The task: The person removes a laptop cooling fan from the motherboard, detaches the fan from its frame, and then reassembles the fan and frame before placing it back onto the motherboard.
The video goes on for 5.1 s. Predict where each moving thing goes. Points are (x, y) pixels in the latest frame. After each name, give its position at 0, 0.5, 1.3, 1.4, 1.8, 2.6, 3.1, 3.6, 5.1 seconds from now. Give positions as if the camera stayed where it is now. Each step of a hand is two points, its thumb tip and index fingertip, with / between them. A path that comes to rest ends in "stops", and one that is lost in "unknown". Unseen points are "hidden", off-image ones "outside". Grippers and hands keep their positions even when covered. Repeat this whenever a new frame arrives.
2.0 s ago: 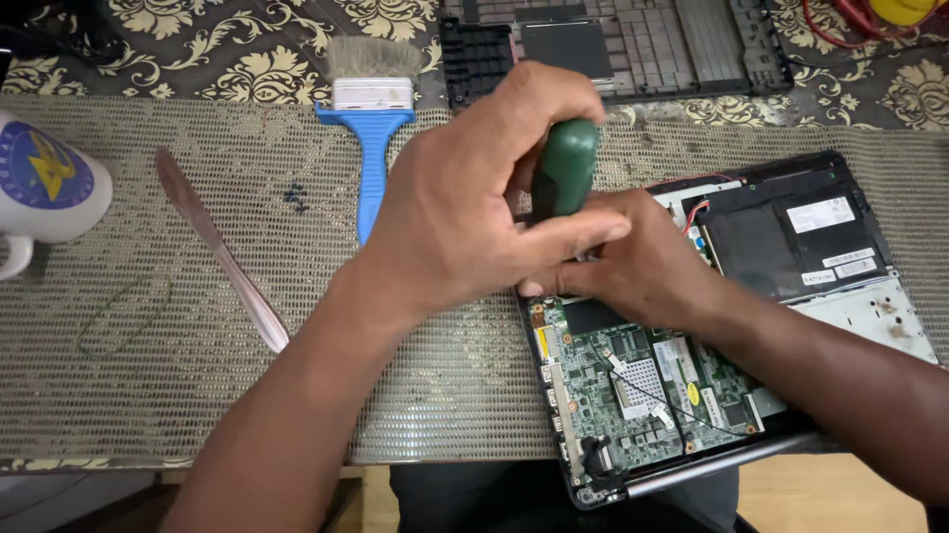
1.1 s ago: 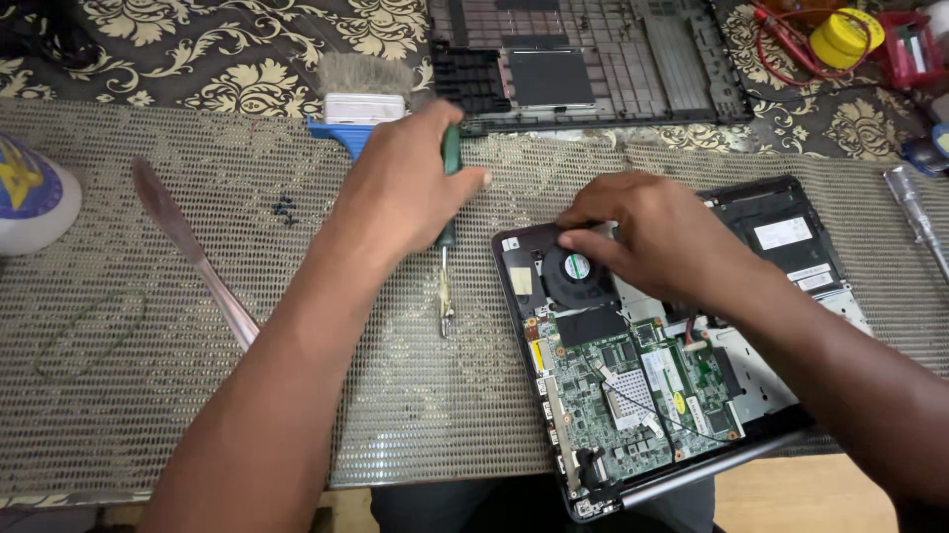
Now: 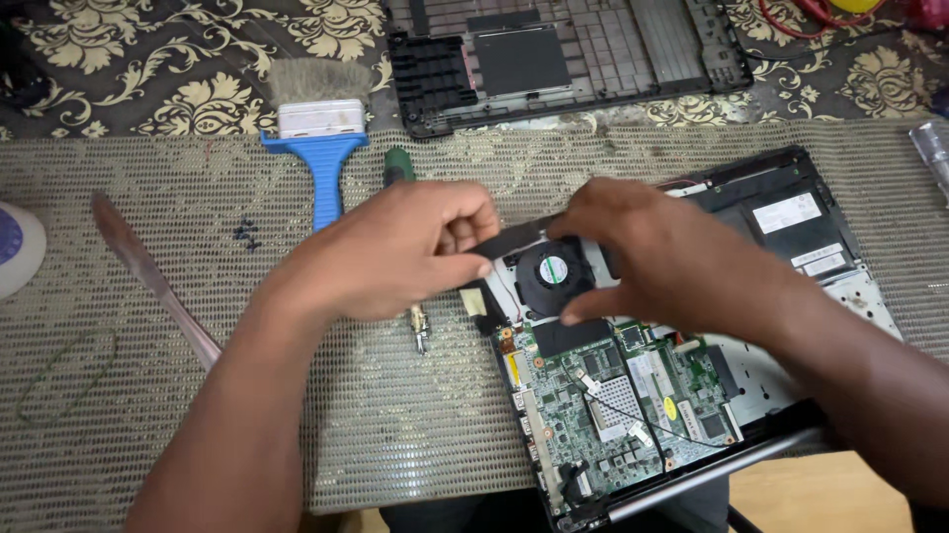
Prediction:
black laptop cooling fan: (553, 274) (571, 285) (568, 304) (566, 306) (562, 304) (560, 301) (559, 304) stops
left hand: (478, 270)/(479, 268) (490, 283)/(505, 271) (504, 277)/(517, 270) (504, 270)/(515, 265) (497, 257)/(507, 256) (512, 238)/(527, 253) (521, 238)/(531, 237) (500, 246)/(512, 244) (499, 258)/(522, 230)
right hand: (571, 327)/(551, 238) (571, 324)/(569, 250) (563, 302)/(537, 277) (561, 301)/(541, 283) (549, 287)/(534, 275) (550, 269)/(533, 214) (542, 251)/(533, 227) (558, 297)/(529, 232) (528, 293)/(513, 185)

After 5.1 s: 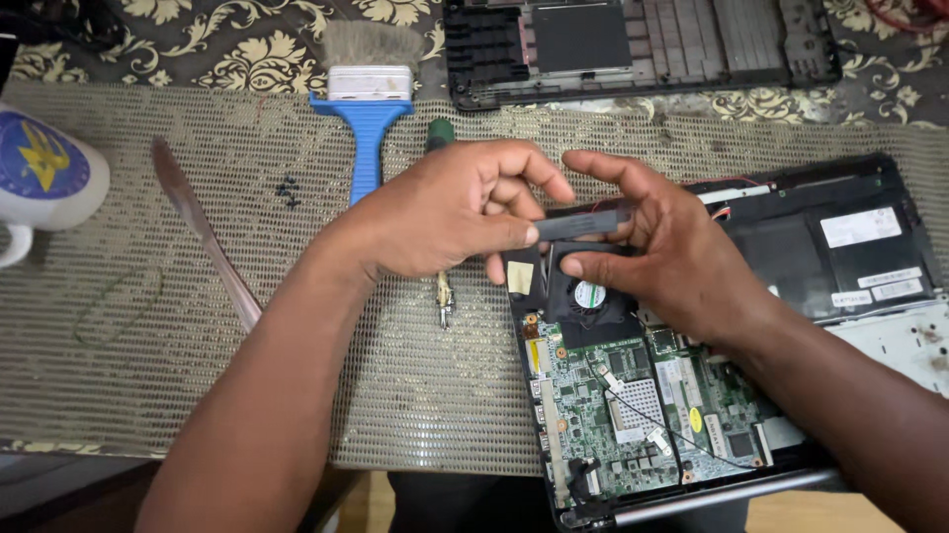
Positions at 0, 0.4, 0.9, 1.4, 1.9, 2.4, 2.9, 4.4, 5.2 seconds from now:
black laptop cooling fan: (589, 292) (586, 291) (589, 286) (589, 283) (586, 275) (575, 281) (571, 271) (574, 267) (570, 261)
left hand: (538, 232)/(565, 207) (532, 245)/(572, 195) (539, 255)/(556, 221) (533, 261)/(548, 226) (536, 252)/(548, 220) (531, 250)/(542, 227) (525, 243)/(535, 224) (540, 226)/(539, 213) (523, 225)/(537, 210)
right hand: (564, 273)/(561, 160) (553, 275)/(547, 174) (554, 263)/(568, 151) (558, 255)/(575, 153) (556, 248)/(576, 152) (545, 266)/(576, 148) (584, 247)/(581, 158) (579, 248)/(578, 189) (580, 251)/(573, 205)

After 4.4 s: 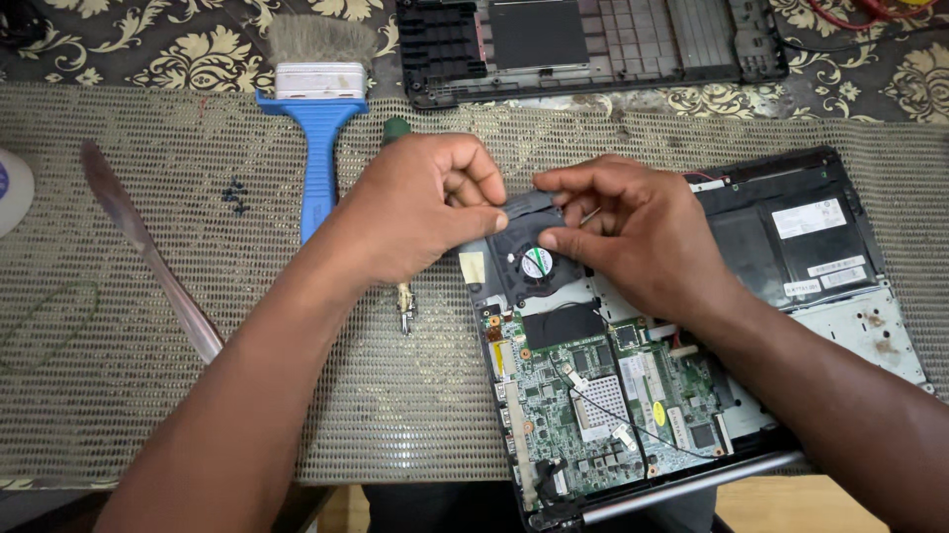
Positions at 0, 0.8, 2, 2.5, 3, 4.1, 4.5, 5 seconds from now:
black laptop cooling fan: (537, 264) (533, 258) (533, 265) (538, 267) (532, 265) (537, 265) (549, 246) (549, 272)
black L-shaped plastic frame piece: (512, 212) (505, 210) (506, 215) (511, 215) (499, 216) stops
left hand: (501, 223)/(499, 210) (484, 222)/(497, 207) (489, 220)/(506, 192) (497, 222)/(513, 198) (478, 207)/(503, 191) (480, 216)/(510, 192) (479, 218)/(505, 209) (481, 219)/(518, 204)
right hand: (541, 245)/(539, 184) (542, 248)/(534, 200) (553, 300)/(534, 233) (550, 307)/(534, 242) (549, 302)/(534, 223) (554, 306)/(545, 199) (592, 238)/(581, 176) (538, 250)/(536, 223)

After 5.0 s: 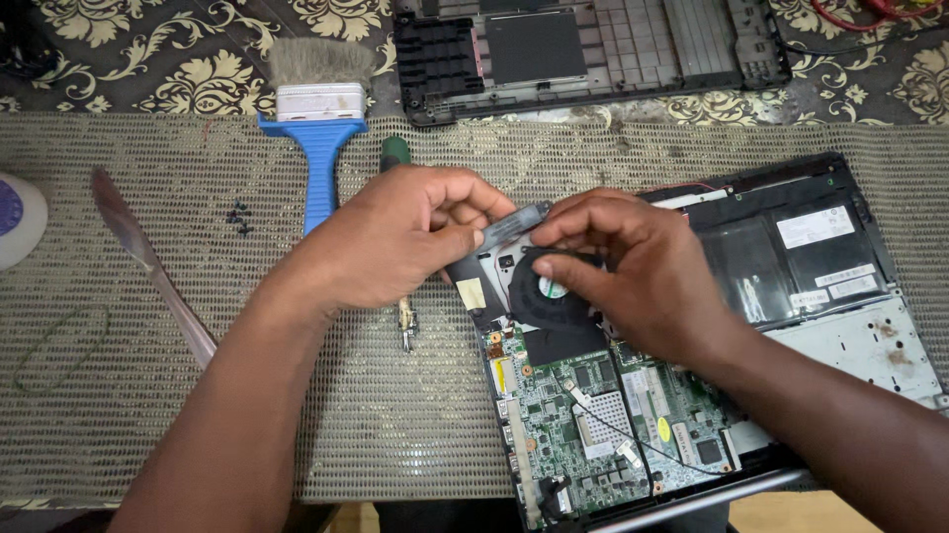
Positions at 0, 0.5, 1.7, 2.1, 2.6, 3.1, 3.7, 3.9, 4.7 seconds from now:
black laptop cooling fan: (550, 289) (551, 280) (538, 264) (530, 263) (534, 261) stops
left hand: (481, 238)/(518, 221) (475, 235)/(510, 208) (479, 233)/(517, 222) (491, 238)/(516, 232) (486, 236)/(516, 229) (494, 249)/(502, 238) (486, 242)/(512, 231) (486, 241)/(509, 229) (490, 242)/(501, 232)
right hand: (539, 267)/(536, 240) (553, 337)/(547, 237) (552, 307)/(550, 180) (557, 307)/(541, 198) (564, 305)/(552, 205) (572, 311)/(546, 205) (569, 317)/(545, 221) (568, 317)/(546, 221) (570, 316)/(551, 214)

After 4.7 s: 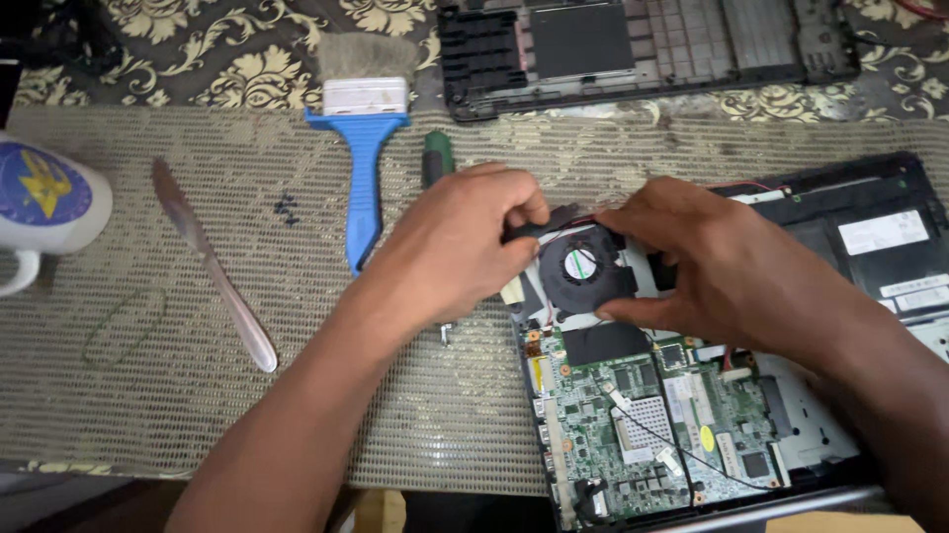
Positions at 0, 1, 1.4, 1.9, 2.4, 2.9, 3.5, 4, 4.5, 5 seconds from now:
black laptop cooling fan: (580, 268) (585, 274) (586, 276) (586, 278) (597, 276) (622, 280) stops
black L-shaped plastic frame piece: (532, 230) (531, 304) (530, 254) (543, 222) stops
left hand: (532, 242)/(543, 232) (521, 254)/(524, 279) (538, 256)/(535, 258) (549, 263)/(538, 261) (594, 292)/(561, 255) (623, 322)/(617, 263) (625, 314)/(621, 259) (634, 320)/(628, 263) (626, 323)/(637, 244) (627, 319)/(632, 242)
right hand: (611, 320)/(595, 216) (621, 323)/(595, 218) (627, 334)/(596, 227) (634, 323)/(609, 233) (636, 319)/(601, 238) (687, 267)/(629, 269) (650, 264)/(610, 257) (729, 281)/(692, 314) (696, 207)/(643, 198) (670, 229)/(619, 220)

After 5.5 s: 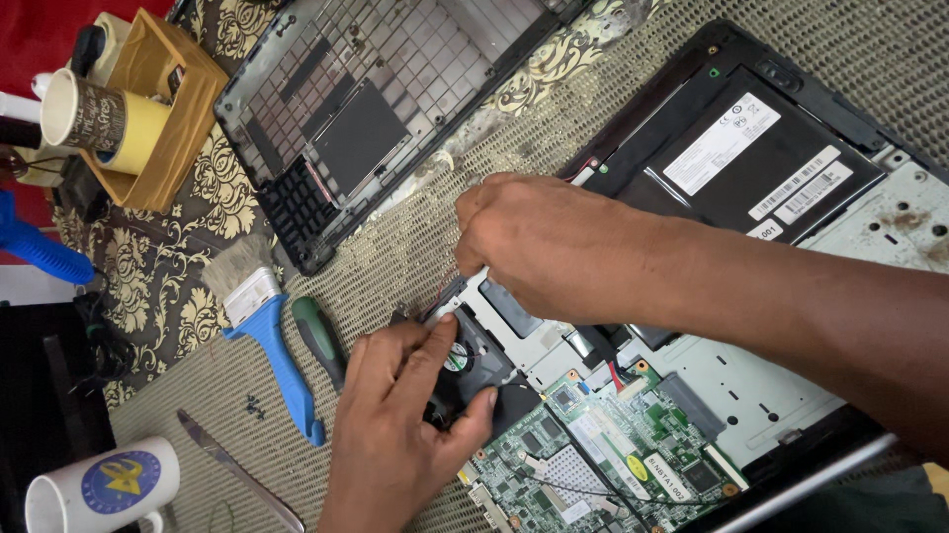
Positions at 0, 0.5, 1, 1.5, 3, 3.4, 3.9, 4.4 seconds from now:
black laptop cooling fan: (464, 360) (458, 360) (449, 365) (452, 360) (394, 374) (364, 372) (352, 360) (346, 366)
left hand: (492, 386)/(452, 321) (484, 395)/(443, 328) (471, 413)/(432, 358) (473, 407)/(450, 345) (392, 426)/(381, 327) (344, 404)/(360, 322) (323, 391)/(346, 335) (324, 398)/(345, 349)
right hand: (508, 260)/(471, 283) (502, 368)/(450, 319) (497, 363)/(437, 312) (481, 337)/(440, 305) (488, 305)/(461, 303) (502, 279)/(454, 319) (533, 272)/(467, 321) (505, 290)/(483, 332)

